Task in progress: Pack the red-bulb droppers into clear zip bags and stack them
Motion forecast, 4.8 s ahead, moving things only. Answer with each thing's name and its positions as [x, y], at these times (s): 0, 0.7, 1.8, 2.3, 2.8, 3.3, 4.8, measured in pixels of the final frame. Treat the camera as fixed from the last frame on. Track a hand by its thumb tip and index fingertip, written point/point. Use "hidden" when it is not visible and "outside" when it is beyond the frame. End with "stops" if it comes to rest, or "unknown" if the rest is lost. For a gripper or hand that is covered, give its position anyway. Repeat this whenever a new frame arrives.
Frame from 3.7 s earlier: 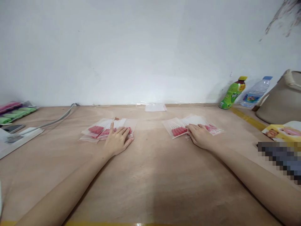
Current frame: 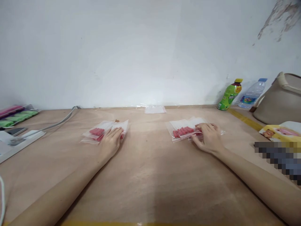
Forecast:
clear zip bag of red-bulb droppers: [114, 130] [152, 132] [154, 131] [153, 132] [184, 119] [196, 124] [196, 124]
clear zip bag of red-bulb droppers: [120, 132] [120, 132] [120, 132] [120, 132] [119, 132] [151, 131] [155, 129]
left hand: [121, 134]/[125, 130] [155, 142]/[157, 133] [147, 140]/[148, 141] [145, 140]/[145, 138] [120, 137]/[119, 133] [153, 141]/[153, 133] [155, 141]/[157, 136]
right hand: [193, 135]/[196, 130] [164, 137]/[164, 139] [167, 137]/[167, 140] [163, 137]/[161, 140] [197, 124]/[195, 124] [179, 132]/[176, 129] [164, 136]/[163, 138]

